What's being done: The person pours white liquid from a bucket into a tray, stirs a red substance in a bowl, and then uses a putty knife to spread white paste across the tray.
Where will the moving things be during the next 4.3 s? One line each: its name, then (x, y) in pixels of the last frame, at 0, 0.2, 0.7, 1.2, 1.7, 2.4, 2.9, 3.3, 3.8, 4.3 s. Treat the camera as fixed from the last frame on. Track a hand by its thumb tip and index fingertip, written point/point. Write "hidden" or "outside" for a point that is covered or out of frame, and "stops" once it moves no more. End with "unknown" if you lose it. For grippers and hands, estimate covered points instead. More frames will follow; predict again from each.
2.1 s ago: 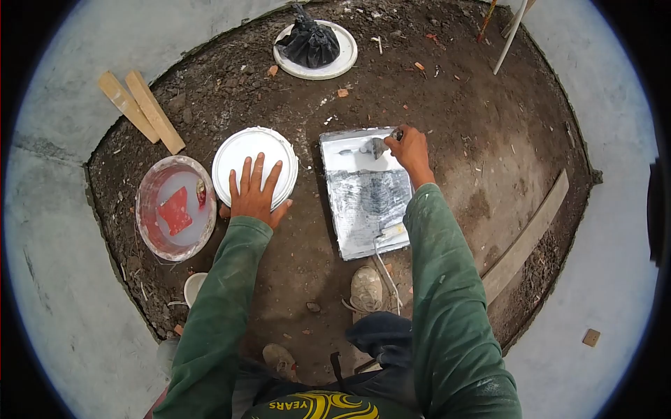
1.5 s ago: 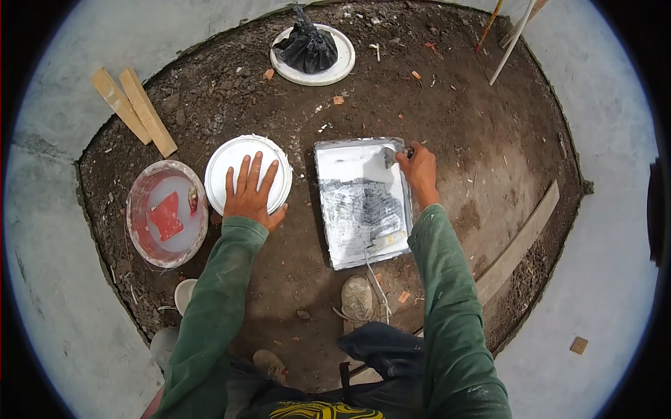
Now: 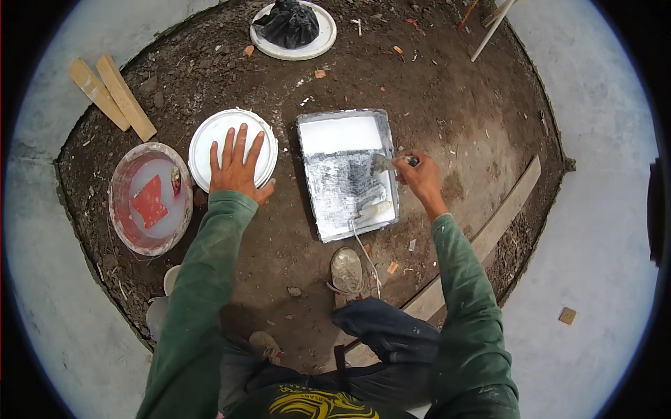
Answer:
metal putty knife: (393, 162) (380, 170) (359, 192) (342, 199) (338, 211) (332, 216) (332, 214) (333, 213) (333, 215) (332, 222)
gray paint tray: (348, 173) (348, 173) (348, 173) (348, 173) (348, 173) (349, 172) (354, 173) (354, 172) (352, 173) (353, 189)
small paint roller: (353, 223) (353, 223) (353, 223) (350, 228) (337, 225) (333, 218) (331, 212) (333, 213) (333, 214) (334, 222)
left hand: (264, 186)/(260, 136) (362, 220)/(346, 198) (366, 201)/(364, 206) (344, 208)/(341, 216) (340, 221)/(337, 226) (335, 228)/(332, 231) (333, 226)/(329, 230) (332, 225)/(331, 229) (334, 226)/(330, 231) (335, 234)/(328, 235)
right hand: (397, 160)/(399, 159) (391, 183)/(395, 175) (393, 244)/(401, 227) (378, 283)/(375, 279) (365, 273)/(367, 270) (369, 228)/(359, 237) (374, 229)/(365, 238) (375, 229)/(366, 239) (374, 231)/(364, 240) (372, 246)/(363, 251)

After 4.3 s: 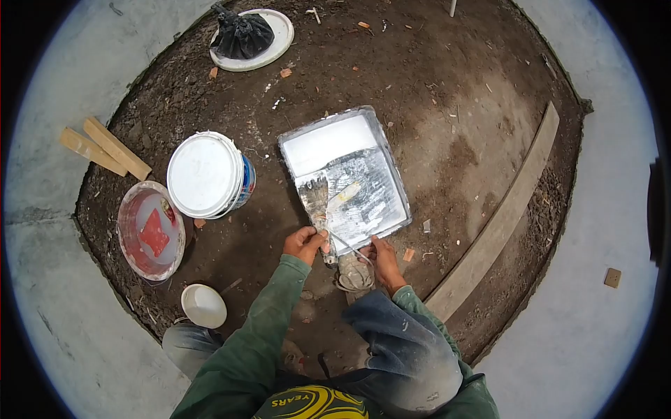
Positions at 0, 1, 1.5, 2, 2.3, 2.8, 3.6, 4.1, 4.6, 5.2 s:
metal putty knife: (320, 219) (350, 202) (378, 141) (355, 120) (357, 113) (358, 109) (337, 123) (334, 111) (336, 133) (312, 123)
left hand: (323, 232)/(320, 233) (354, 200)/(354, 209) (251, 236)/(251, 225) (208, 208)/(187, 184) (228, 184)/(209, 158) (225, 180)/(208, 157) stops
right hand: (375, 237)/(368, 243) (353, 240)/(355, 214) (373, 139)/(382, 132) (352, 107)/(364, 105) (355, 104)/(366, 102) (357, 106)/(365, 105) (335, 111)/(347, 112) (332, 104)/(341, 104) (337, 128)/(347, 125) (306, 122)/(318, 117)

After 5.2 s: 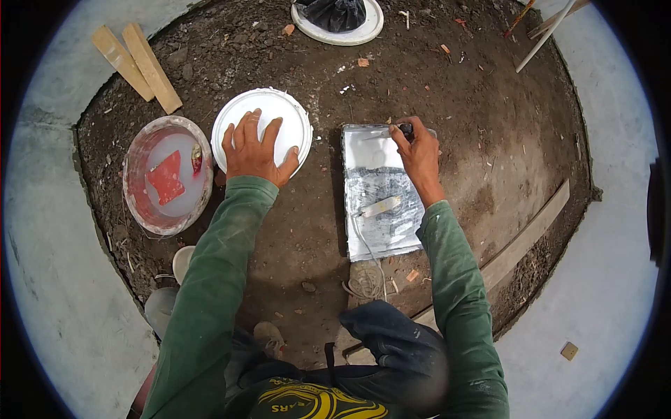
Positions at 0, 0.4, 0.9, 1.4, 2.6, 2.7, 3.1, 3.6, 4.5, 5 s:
metal putty knife: (396, 132) (404, 134) (398, 154) (432, 152) (440, 158) (436, 169) (439, 175) (432, 177) (433, 158) (432, 165)
white bucket lid: (261, 132) (261, 132) (261, 132) (261, 132) (261, 132) (250, 127) (229, 101) (214, 232) (299, 280) (297, 280)
left hand: (289, 150)/(277, 120) (289, 150)/(277, 120) (289, 150)/(276, 120) (289, 151)/(276, 120) (290, 166)/(286, 137) (281, 162)/(279, 139) (215, 119)/(206, 105) (164, 259)/(163, 251) (269, 273)/(267, 266) (207, 293)/(218, 294)
right hand: (393, 129)/(402, 128) (405, 132)/(412, 130) (408, 155)/(415, 148) (437, 152)/(442, 150) (442, 164)/(450, 162) (445, 171)/(452, 168) (454, 179)/(454, 178) (451, 190)/(450, 185) (438, 154)/(450, 153) (437, 165)/(446, 162)

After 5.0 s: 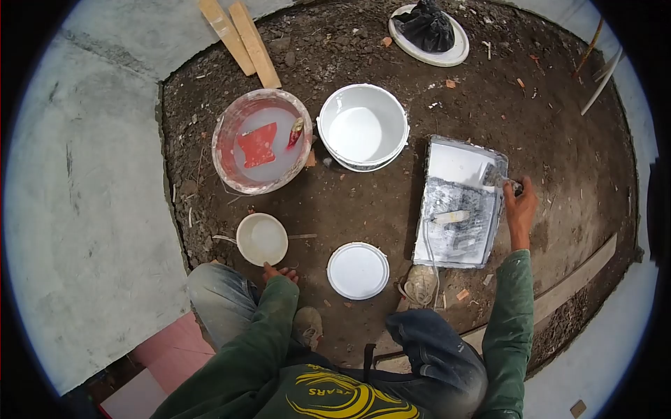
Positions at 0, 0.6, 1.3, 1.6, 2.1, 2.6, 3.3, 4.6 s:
metal putty knife: (503, 182) (511, 186) (513, 195) (497, 148) (350, 111) (359, 113) (343, 113) (360, 132)
left hand: (263, 264)/(273, 269) (275, 262)/(282, 266) (334, 146)/(330, 150) (344, 162)/(339, 169) (346, 163)/(344, 167) stops
right hand: (508, 183)/(515, 182) (513, 191)/(518, 190) (522, 202)/(526, 201) (523, 158)/(522, 154) (360, 114)/(358, 104) (366, 122)/(362, 111) (356, 114)/(353, 109) (366, 129)/(372, 122)

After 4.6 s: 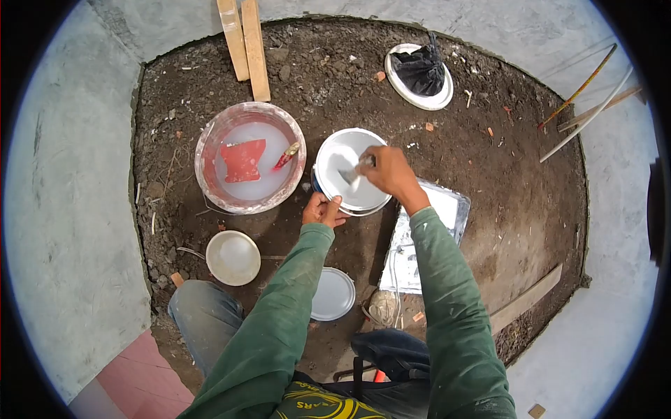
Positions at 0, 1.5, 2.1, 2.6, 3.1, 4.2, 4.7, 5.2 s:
metal putty knife: (358, 170) (360, 175) (362, 179) (355, 178) (360, 167) (364, 166) (372, 167) (364, 174)
right hand: (365, 168)/(369, 162) (365, 164)/(371, 162) (368, 182)/(363, 174) (361, 173)/(363, 167) (365, 168)/(367, 162) (374, 166)/(376, 162) (373, 161)/(380, 156) (368, 171)/(373, 167)

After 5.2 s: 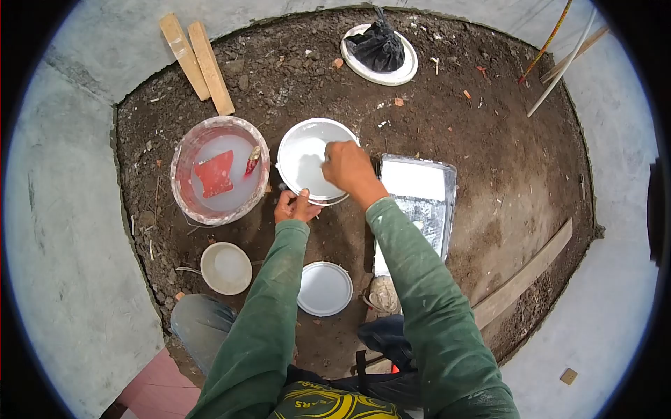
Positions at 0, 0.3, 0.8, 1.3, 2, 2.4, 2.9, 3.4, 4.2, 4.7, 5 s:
metal putty knife: (327, 162) (338, 156) (352, 154) (391, 169) (426, 169) (423, 171) (425, 177) (471, 176) (424, 182) (397, 191) (397, 192)
white paint bucket with printed label: (318, 161) (318, 161) (319, 159) (342, 157) (353, 165) (363, 163) (390, 158) (390, 149) (380, 160) (379, 162) (389, 166)
left hand: (305, 188)/(301, 193) (304, 187)/(302, 190) (307, 184)/(297, 189) (317, 154)/(306, 154) (327, 143)/(316, 139) (343, 135)/(332, 130) (371, 127)/(362, 120) (372, 117)/(364, 113) (360, 133)/(352, 129) (360, 137)/(350, 133) (373, 138)/(364, 133)
right hand: (329, 159)/(335, 153) (341, 163)/(345, 158) (361, 159)/(363, 150) (405, 173)/(408, 164) (439, 174)/(440, 162) (438, 174)/(440, 164) (433, 181)/(435, 172) (483, 181)/(486, 173) (429, 186)/(428, 191) (413, 195)/(408, 199) (415, 198)/(401, 200)

